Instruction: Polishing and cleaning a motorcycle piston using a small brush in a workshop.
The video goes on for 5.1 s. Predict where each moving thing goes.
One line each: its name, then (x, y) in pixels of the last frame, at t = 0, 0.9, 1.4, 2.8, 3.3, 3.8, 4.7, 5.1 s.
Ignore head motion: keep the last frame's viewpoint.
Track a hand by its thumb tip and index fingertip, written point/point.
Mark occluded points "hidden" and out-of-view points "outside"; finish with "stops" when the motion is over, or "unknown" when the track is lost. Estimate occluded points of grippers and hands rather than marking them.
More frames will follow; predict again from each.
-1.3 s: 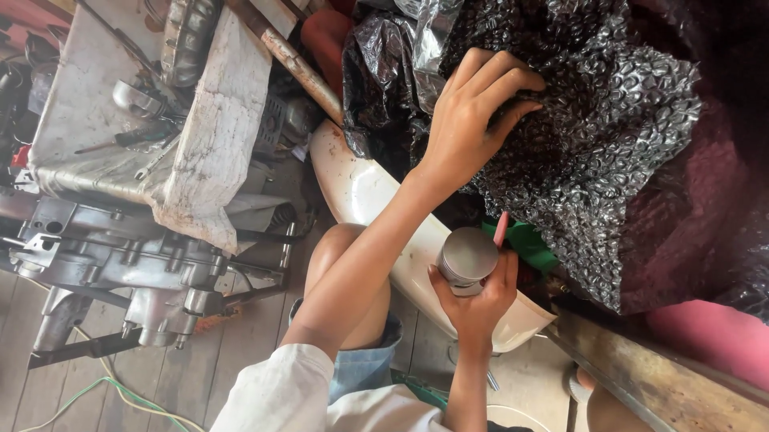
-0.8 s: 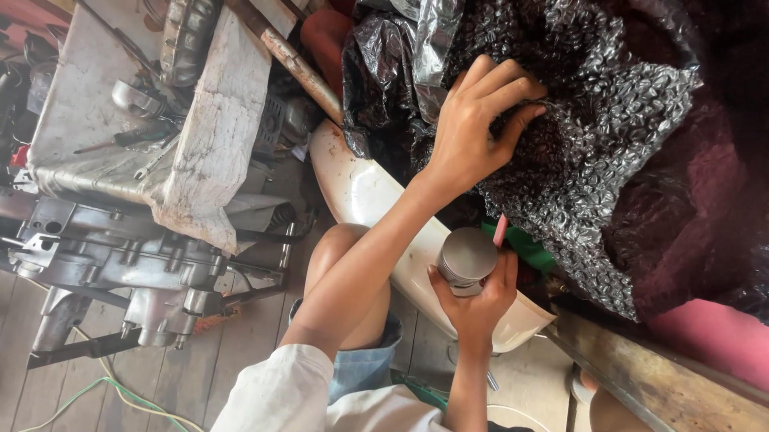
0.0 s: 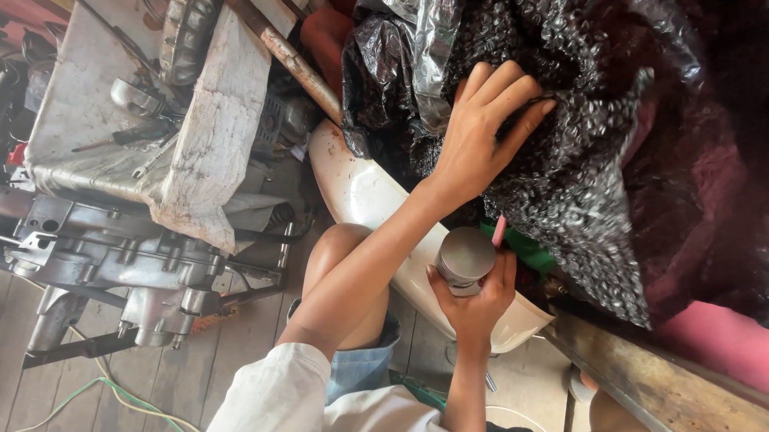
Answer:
black bubble wrap sheet: (559, 146) (550, 149) (545, 150) (552, 159) (556, 156) (546, 155) (537, 152) (531, 161)
left hand: (550, 106)/(542, 101) (532, 95)/(533, 84) (534, 100)/(534, 95) (551, 100)/(542, 113) (550, 105)/(562, 95) (545, 117)/(545, 106) (558, 166)/(575, 137) (556, 153)/(556, 141)
right hand: (430, 267)/(474, 250) (428, 267)/(475, 250) (430, 267)/(477, 248) (420, 260)/(475, 250) (424, 260)/(479, 246) (429, 262)/(488, 232) stops

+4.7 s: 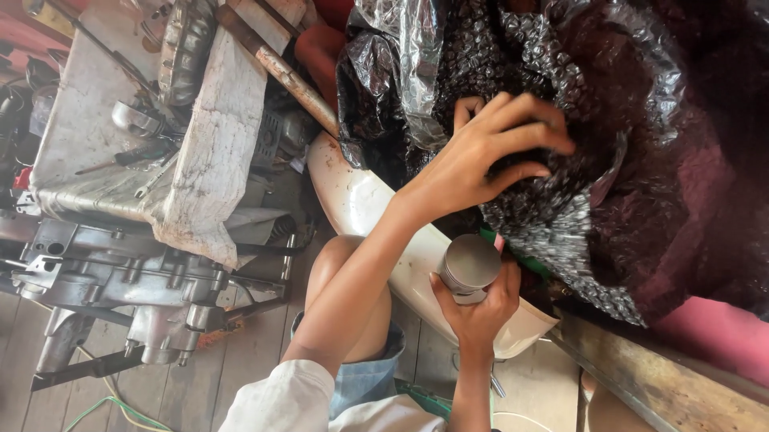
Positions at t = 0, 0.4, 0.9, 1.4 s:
left hand: (553, 176)/(569, 147) (551, 162)/(550, 151) (547, 159)/(557, 133) (552, 181)/(553, 167)
right hand: (428, 275)/(497, 239) (429, 274)/(493, 241) (429, 276)/(490, 245) (432, 276)/(484, 251)

